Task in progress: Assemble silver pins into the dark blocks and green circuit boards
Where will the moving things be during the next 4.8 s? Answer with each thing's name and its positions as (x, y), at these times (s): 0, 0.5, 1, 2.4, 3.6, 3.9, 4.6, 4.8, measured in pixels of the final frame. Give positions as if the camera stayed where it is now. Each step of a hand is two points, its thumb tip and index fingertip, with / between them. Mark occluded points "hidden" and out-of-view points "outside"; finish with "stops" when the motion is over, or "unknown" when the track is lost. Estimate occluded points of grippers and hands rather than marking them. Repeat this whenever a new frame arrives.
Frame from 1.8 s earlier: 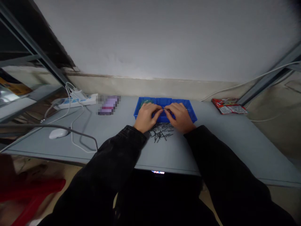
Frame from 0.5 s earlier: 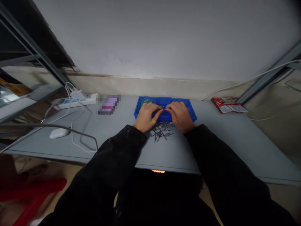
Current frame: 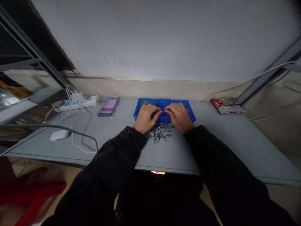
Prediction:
thin silver pin: (163, 111) (163, 111) (163, 110) (163, 110) (171, 105) (176, 100) hidden hidden
left hand: (162, 112)/(161, 113) (162, 112)/(161, 113) (162, 111)/(161, 112) (162, 111)/(161, 112) (160, 110)/(159, 111) (161, 113)/(161, 113) (164, 129)/(164, 130) (163, 129)/(164, 130)
right hand: (166, 110)/(165, 112) (166, 110)/(165, 112) (166, 110)/(165, 110) (166, 110)/(165, 111) (174, 104)/(173, 106) (178, 101)/(176, 102) (170, 106)/(168, 108) (170, 107)/(168, 108)

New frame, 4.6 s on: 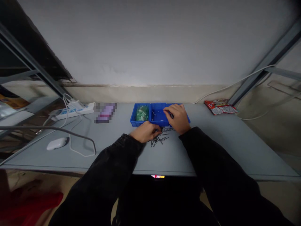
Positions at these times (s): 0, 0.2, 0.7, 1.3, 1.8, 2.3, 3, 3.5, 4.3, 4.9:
thin silver pin: hidden hidden (160, 124) (159, 122) (158, 120) (158, 120) (157, 119) (156, 118) (156, 118) (158, 115)
left hand: (161, 132)/(161, 134) (160, 132)/(160, 134) (162, 127)/(162, 127) (160, 123)/(160, 124) (159, 122)/(159, 122) (159, 122)/(159, 122) (158, 121)/(159, 122) (157, 118)/(157, 119) stops
right hand: (165, 110)/(163, 111) (164, 111)/(163, 112) (164, 111)/(162, 113) (163, 112)/(161, 114) (162, 112)/(161, 114) (162, 113)/(161, 114) (162, 113)/(161, 114) (161, 115)/(159, 116) (159, 117)/(159, 120) (161, 114)/(161, 117)

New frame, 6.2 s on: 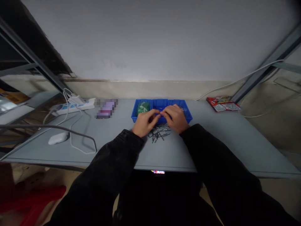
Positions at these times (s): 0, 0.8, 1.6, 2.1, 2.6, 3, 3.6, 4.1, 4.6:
left hand: (160, 116)/(161, 115) (158, 116)/(158, 116) (159, 115)/(158, 114) (158, 114)/(158, 115) (158, 114)/(157, 116) (158, 114)/(157, 119) (159, 115)/(159, 116) (154, 114)/(154, 114) (156, 126)/(156, 126)
right hand: (162, 112)/(164, 117) (161, 115)/(160, 117) (160, 114)/(158, 115) (161, 112)/(159, 115) (162, 112)/(161, 116) (161, 112)/(160, 116) (162, 112)/(159, 114) (165, 108)/(162, 111) (168, 105)/(167, 103)

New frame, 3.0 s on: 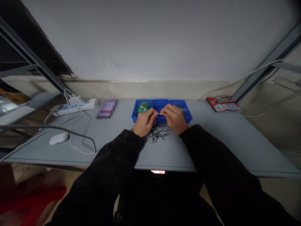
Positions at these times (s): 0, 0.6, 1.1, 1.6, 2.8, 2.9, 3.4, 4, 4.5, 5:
left hand: (158, 114)/(157, 119) (159, 115)/(159, 116) (154, 114)/(155, 114) (156, 126)/(156, 126) (158, 119)/(158, 118) (158, 119)/(157, 117) (157, 117)/(157, 117) (158, 118)/(157, 118) (156, 116)/(156, 118) (155, 116)/(155, 118)
right hand: (161, 112)/(161, 116) (162, 112)/(160, 114) (165, 108)/(163, 111) (168, 105)/(167, 103) (158, 117)/(160, 121) (158, 116)/(160, 121) (160, 115)/(160, 117) (159, 115)/(159, 118) (162, 112)/(162, 116) (162, 113)/(161, 116)

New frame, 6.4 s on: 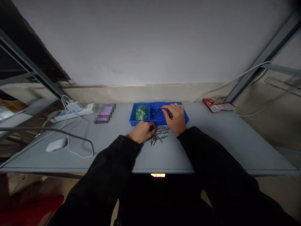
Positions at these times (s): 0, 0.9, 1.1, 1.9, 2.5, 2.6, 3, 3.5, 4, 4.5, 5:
thin silver pin: (156, 128) (155, 116) (158, 116) (156, 116) (155, 115) (155, 116) (156, 117) (155, 117) (155, 116) (154, 117) (168, 105)
left hand: (155, 129)/(156, 130) (155, 119)/(154, 117) (157, 120)/(157, 118) (155, 118)/(156, 117) (154, 117)/(155, 117) stops
right hand: (163, 109)/(161, 110) (157, 115)/(161, 121) (157, 116)/(161, 122) (156, 118)/(155, 118) (158, 116)/(156, 117) (158, 117)/(155, 118) (157, 116)/(158, 121) (158, 116)/(156, 119) (157, 116)/(157, 120) (156, 117)/(157, 120) (168, 105)/(167, 106)

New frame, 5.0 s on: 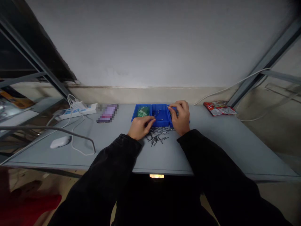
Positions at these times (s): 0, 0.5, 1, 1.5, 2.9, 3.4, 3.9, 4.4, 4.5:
thin silver pin: hidden hidden hidden (156, 118) (156, 119) (157, 119) (157, 119) (159, 115) (163, 111)
left hand: (155, 121)/(156, 120) (158, 132)/(159, 133) (157, 130)/(157, 131) (157, 123)/(157, 123) (157, 123)/(156, 127) (156, 122)/(156, 125) (156, 122)/(156, 125) (155, 120)/(157, 120) (157, 123)/(158, 123)
right hand: (169, 107)/(168, 108) (167, 108)/(167, 109) (165, 110)/(165, 111) (160, 117)/(162, 122) (158, 119)/(161, 125) (159, 119)/(158, 121) (160, 119)/(157, 120) (165, 113)/(163, 116) (169, 110)/(166, 112)

